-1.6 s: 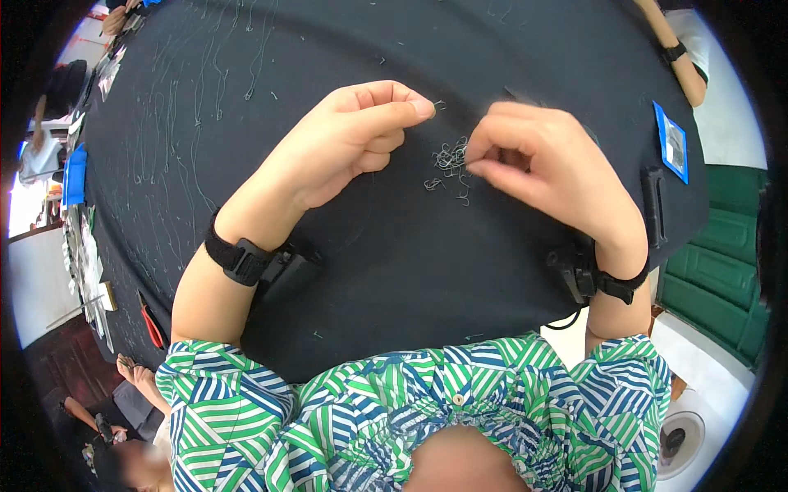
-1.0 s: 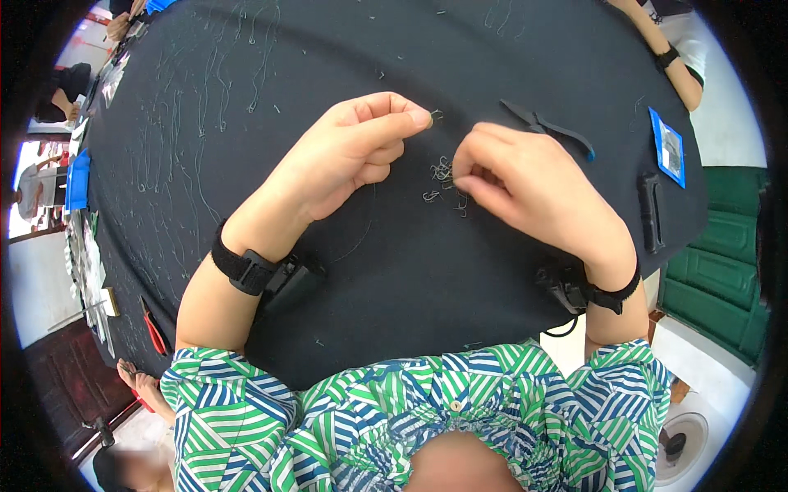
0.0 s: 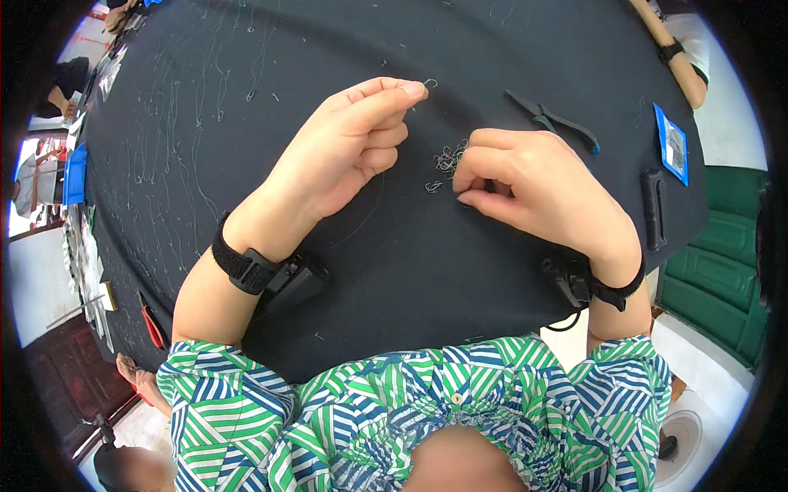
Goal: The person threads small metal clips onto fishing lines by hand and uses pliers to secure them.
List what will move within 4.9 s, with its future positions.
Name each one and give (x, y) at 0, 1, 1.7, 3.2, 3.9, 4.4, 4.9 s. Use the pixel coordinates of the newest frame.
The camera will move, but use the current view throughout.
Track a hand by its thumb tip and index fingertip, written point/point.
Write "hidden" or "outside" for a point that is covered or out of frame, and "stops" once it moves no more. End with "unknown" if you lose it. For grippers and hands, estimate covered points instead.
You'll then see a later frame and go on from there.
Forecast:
green fishing line with attached hook: (426, 89) (456, 121) (457, 115) (462, 127) stops
small metal hook: (462, 200) (457, 104) (460, 104) (465, 127) stops
left hand: (415, 88)/(415, 98) (444, 111)/(450, 128) (442, 108)/(447, 128) (451, 118)/(455, 135) (456, 130)/(459, 142) (456, 129)/(455, 142) (456, 129)/(453, 138)
right hand: (476, 195)/(478, 187) (468, 106)/(458, 104) (471, 107)/(467, 103) (494, 139)/(504, 132) (486, 142)/(495, 130) (478, 149)/(482, 126) (488, 142)/(494, 128)

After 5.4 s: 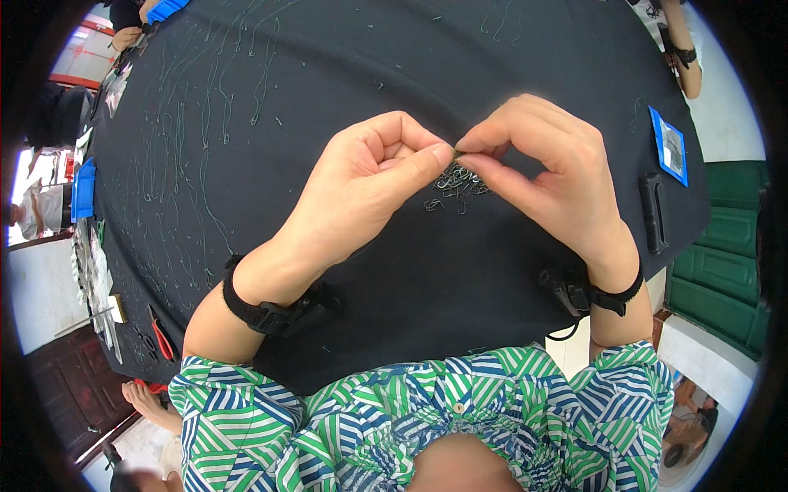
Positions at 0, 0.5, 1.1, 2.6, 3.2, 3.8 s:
green fishing line with attached hook: (456, 153) (456, 156) (454, 150) (402, 167) (479, 117) (462, 140)
left hand: (448, 149)/(444, 158) (449, 155)/(441, 164) (444, 151)/(438, 158) (396, 91)/(405, 107) (396, 102)/(400, 111) (430, 144)/(426, 153)
right hand: (478, 162)/(484, 147) (481, 163)/(488, 154) (483, 151)/(481, 142) (411, 190)/(395, 203) (632, 65)/(623, 58) (518, 105)/(503, 68)

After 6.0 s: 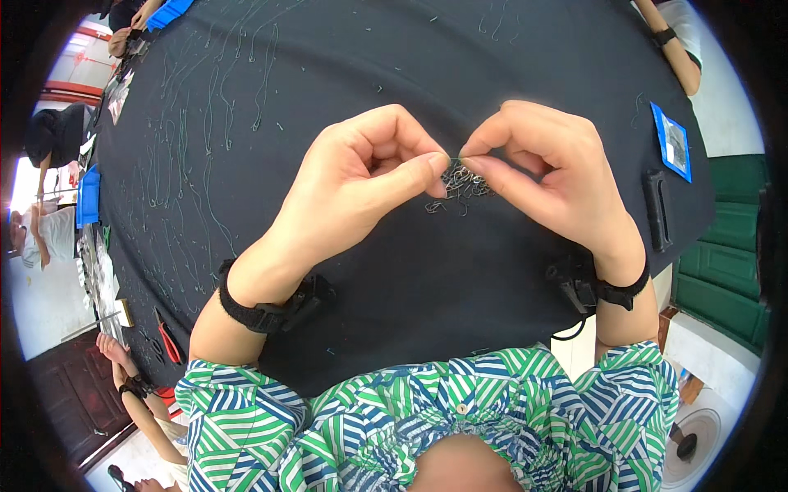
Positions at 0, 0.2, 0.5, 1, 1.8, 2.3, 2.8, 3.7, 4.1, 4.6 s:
green fishing line with attached hook: (453, 159) (456, 154) (459, 141) (459, 157) (456, 163) (450, 163) (450, 163) (444, 154) (427, 145) (422, 139)
left hand: (439, 163)/(435, 164) (438, 161)/(434, 163) (441, 159)/(441, 160) (446, 165)/(446, 163) (443, 165)/(442, 167) (440, 163)/(435, 168) (440, 167)/(435, 171) (431, 159)/(426, 164) (418, 135)/(412, 149) (407, 130)/(401, 133)
right hand: (486, 167)/(484, 153) (487, 162)/(487, 150) (489, 149)/(489, 141) (486, 158)/(481, 146) (480, 171)/(481, 156) (468, 179)/(472, 161) (471, 172)/(480, 166) (464, 156)/(465, 153) (442, 166)/(442, 159) (440, 159)/(439, 163)

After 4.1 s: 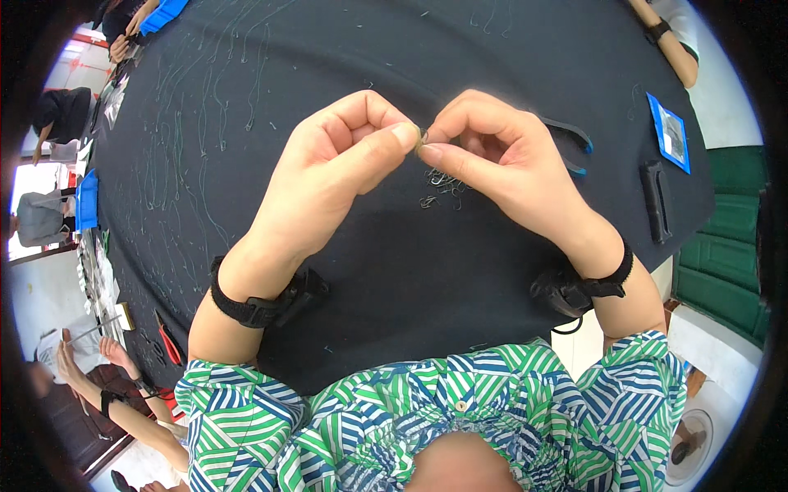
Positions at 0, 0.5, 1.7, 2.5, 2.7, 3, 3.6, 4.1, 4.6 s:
green fishing line with attached hook: (420, 139) (414, 133) (429, 143) (422, 142) (427, 143) (431, 142) (430, 141) (425, 139) (437, 143)
small metal hook: (419, 133) hidden hidden hidden hidden (433, 147) (430, 143) (425, 131) (440, 152)
left hand: (409, 128)/(404, 144) (398, 124)/(393, 127) (423, 161)/(407, 164) (413, 149)/(398, 152) (413, 157)/(401, 160) (414, 154)/(402, 157) (408, 151)/(401, 152) (402, 138)/(395, 138) (415, 155)/(409, 155)
right hand: (435, 159)/(436, 153) (433, 153)/(432, 156) (438, 137)/(438, 135) (440, 150)/(443, 139) (445, 145)/(446, 133) (437, 136)/(437, 136) (446, 151)/(448, 137) (436, 153)/(444, 158) (449, 138)/(450, 126)

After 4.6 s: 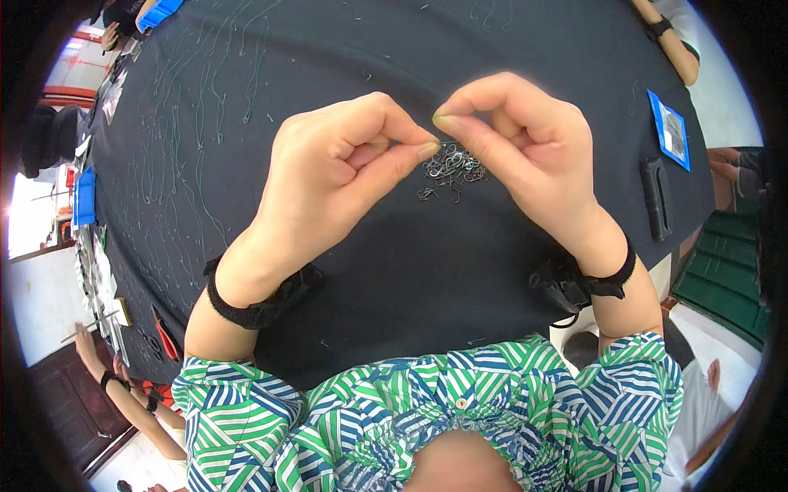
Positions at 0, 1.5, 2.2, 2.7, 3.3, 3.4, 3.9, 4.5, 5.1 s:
black pliers with blue-trimmed handles: (568, 127) (568, 127) (568, 127) (568, 127) (568, 127) (568, 127) (568, 127) (545, 126) (494, 92)
green fishing line with attached hook: (438, 134) (423, 127) (437, 127) (424, 133) (436, 130) (437, 130) (395, 144) (363, 63) (385, 74)
small metal hook: (441, 144) (422, 111) (438, 131) (428, 120) (409, 106) (405, 103) (389, 92) hidden hidden
left hand: (416, 147)/(410, 147) (398, 123)/(398, 118) (413, 136)/(408, 133) (404, 133)/(401, 127) (413, 140)/(406, 133) (414, 137)/(406, 130) (372, 91)/(384, 96) (350, 59)/(361, 65) (374, 75)/(374, 78)
right hand: (451, 129)/(451, 117) (441, 155)/(447, 152) (443, 120)/(443, 117) (442, 163)/(447, 152) (439, 123)/(436, 124) (436, 128)/(431, 131) (420, 206)/(422, 199) (556, 148)/(576, 133) (521, 130)/(542, 112)

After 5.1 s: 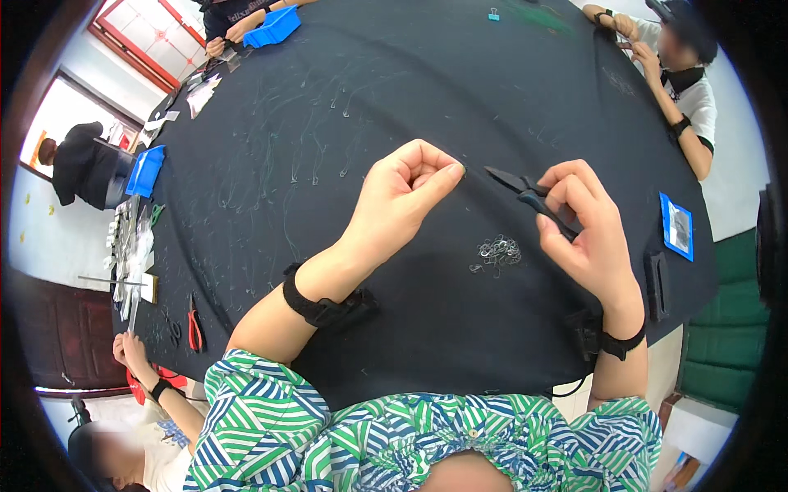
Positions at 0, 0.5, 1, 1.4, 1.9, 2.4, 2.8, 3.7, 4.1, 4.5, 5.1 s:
black pliers with blue-trimmed handles: (532, 197) (515, 197) (516, 197) (545, 185) (642, 156) (638, 173) (571, 212) (583, 213) stops
green fishing line with attached hook: (463, 171) (463, 171) (464, 170) (469, 156) (510, 125) (426, 131) (415, 132) (488, 222) (491, 223) (488, 220) (505, 205)
small metal hook: hidden (463, 171) (462, 170) (447, 159) (428, 141) (419, 133) (410, 135) (488, 222) (491, 223) (488, 220) (479, 212)
left hand: (456, 170)/(454, 172) (456, 174)/(450, 175) (452, 175)/(446, 173) (440, 164)/(432, 164) (421, 146)/(415, 149) (411, 137)/(405, 142) (401, 134)/(403, 139) (468, 223)/(471, 213) (473, 226)/(472, 220) (472, 224)/(468, 221) (465, 213)/(459, 212)
right hand: (547, 225)/(563, 212) (528, 232)/(551, 220) (526, 230)/(548, 218) (551, 209)/(568, 196) (640, 169)/(653, 172) (634, 181)/(646, 184) (582, 231)/(592, 219) (500, 232)/(501, 232) (504, 229)/(502, 227) (501, 230)/(498, 226) (549, 201)/(552, 198)

